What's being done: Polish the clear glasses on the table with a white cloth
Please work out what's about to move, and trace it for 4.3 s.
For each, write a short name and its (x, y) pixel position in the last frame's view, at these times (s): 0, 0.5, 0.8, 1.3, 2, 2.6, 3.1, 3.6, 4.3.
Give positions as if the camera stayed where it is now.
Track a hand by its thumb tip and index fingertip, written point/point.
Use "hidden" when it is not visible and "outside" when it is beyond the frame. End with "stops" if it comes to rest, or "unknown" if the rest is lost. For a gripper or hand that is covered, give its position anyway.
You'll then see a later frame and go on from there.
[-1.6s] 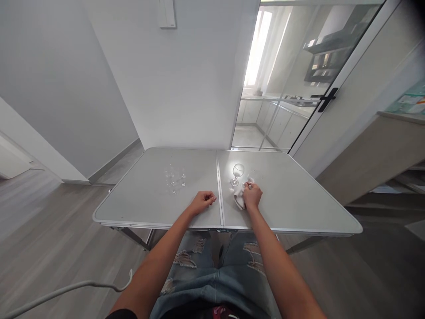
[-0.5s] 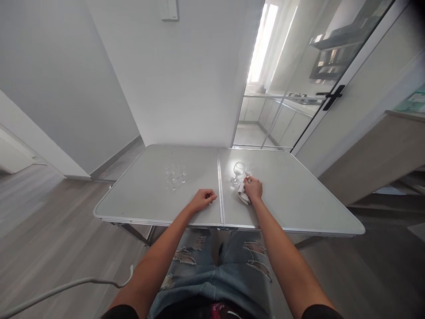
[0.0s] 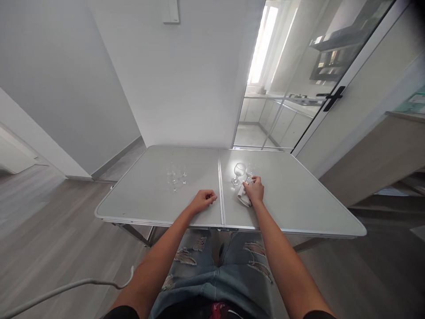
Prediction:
white cloth: (244, 194) (249, 198) (250, 197) (255, 198) (243, 237) (244, 240) (240, 222) (225, 195) (230, 197)
clear stemmed glass: (184, 175) (184, 175) (184, 175) (184, 175) (184, 175) (184, 176) (192, 176) (201, 180) (211, 188)
left hand: (217, 197)/(214, 202) (217, 197)/(214, 202) (217, 196)/(214, 202) (217, 196)/(214, 201) (194, 183)/(188, 180) (195, 180)/(183, 176) (196, 178)/(196, 180) (203, 184)/(202, 186) (207, 197)/(204, 197)
right hand: (245, 182)/(252, 178) (246, 186)/(246, 184) (246, 185)/(247, 185) (250, 186)/(251, 186) (231, 213)/(232, 216) (231, 215)/(230, 218) (237, 205)/(234, 201) (231, 194)/(232, 191) (238, 200)/(236, 190)

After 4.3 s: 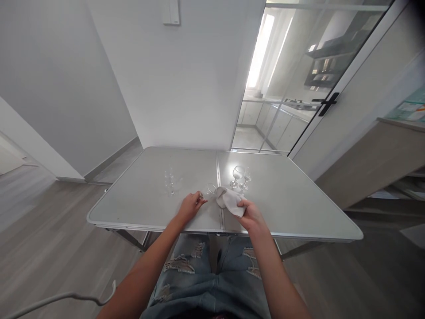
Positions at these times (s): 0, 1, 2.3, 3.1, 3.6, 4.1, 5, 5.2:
white cloth: (229, 201) (215, 198) (217, 197) (216, 197) (220, 201) (217, 201) (217, 197) (214, 197)
clear stemmed glass: (211, 192) (210, 199) (212, 197) (212, 197) (216, 202) (214, 201) (213, 197) (210, 198)
right hand: (238, 204)/(235, 194) (221, 205)/(213, 183) (224, 204)/(217, 185) (225, 203)/(213, 187) (229, 204)/(215, 187) (226, 204)/(212, 188) stops

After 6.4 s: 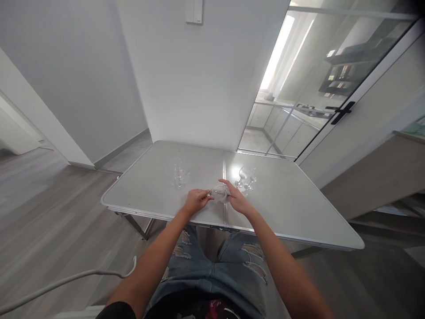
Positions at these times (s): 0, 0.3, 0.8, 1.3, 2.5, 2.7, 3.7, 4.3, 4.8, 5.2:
white cloth: (221, 192) (223, 195) (221, 194) (221, 193) (218, 194) (218, 195) (214, 182) (213, 188) (217, 196) (222, 201)
clear stemmed glass: (218, 192) (219, 195) (217, 195) (217, 193) (213, 185) (214, 188) (213, 184) (212, 190) (215, 192) (217, 193)
left hand: (213, 198)/(211, 193) (214, 199)/(212, 194) (214, 199)/(211, 195) (213, 198)/(211, 194) (207, 189)/(208, 196) (210, 193)/(208, 201) (207, 192)/(205, 200) (210, 195)/(208, 200) stops
right hand: (231, 199)/(220, 181) (233, 200)/(221, 181) (229, 199)/(217, 181) (229, 197)/(217, 180) (229, 189)/(222, 183) (219, 196)/(219, 185) (207, 187)/(214, 180) (210, 197)/(209, 189) (208, 188)/(214, 190) (213, 185)/(217, 187)

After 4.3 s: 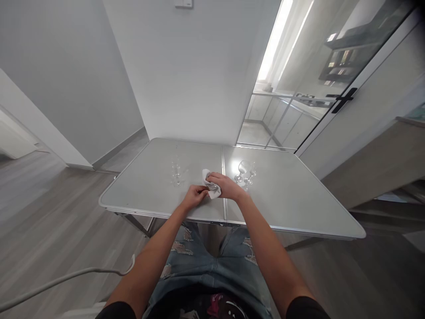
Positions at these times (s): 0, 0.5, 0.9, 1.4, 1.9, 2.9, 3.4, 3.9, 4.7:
white cloth: (211, 184) (216, 192) (221, 197) (212, 188) (208, 177) (217, 196) hidden hidden (211, 191)
clear stemmed glass: (211, 186) (214, 188) (216, 189) (209, 180) (210, 182) (213, 185) (207, 179) (204, 178) (209, 178)
left hand: (209, 191)/(207, 197) (209, 194)/(207, 200) (210, 192)/(207, 199) (205, 186)/(201, 194) (204, 189)/(205, 193) (208, 189)/(207, 195) (204, 184)/(204, 189) (205, 184)/(205, 183) (207, 186)/(207, 189)
right hand: (209, 194)/(207, 186) (206, 185)/(213, 186) (212, 181)/(215, 183) (217, 175)/(215, 180) (205, 189)/(200, 181) (207, 176)/(210, 183) unknown

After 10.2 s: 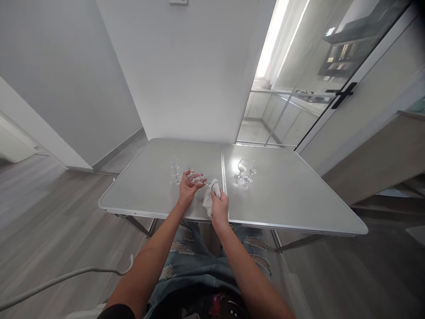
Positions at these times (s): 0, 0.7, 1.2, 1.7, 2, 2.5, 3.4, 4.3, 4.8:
white cloth: (211, 197) (211, 193) (211, 193) (215, 191) (210, 194) (209, 196) (206, 196) (214, 196) (209, 173)
left hand: (201, 184)/(193, 173) (201, 184)/(195, 173) (201, 184)/(194, 173) (201, 184)/(194, 173) (200, 183)/(192, 172) (199, 183)/(192, 172) (199, 182)/(192, 172) (196, 180)/(191, 171) (209, 192)/(207, 179)
right hand: (212, 192)/(211, 187) (210, 195)/(211, 181) (211, 196)/(212, 182) (215, 195)/(215, 183) (209, 197)/(210, 184) (210, 199)/(210, 185) (207, 199)/(207, 187) (219, 201)/(216, 190) (210, 187)/(208, 172)

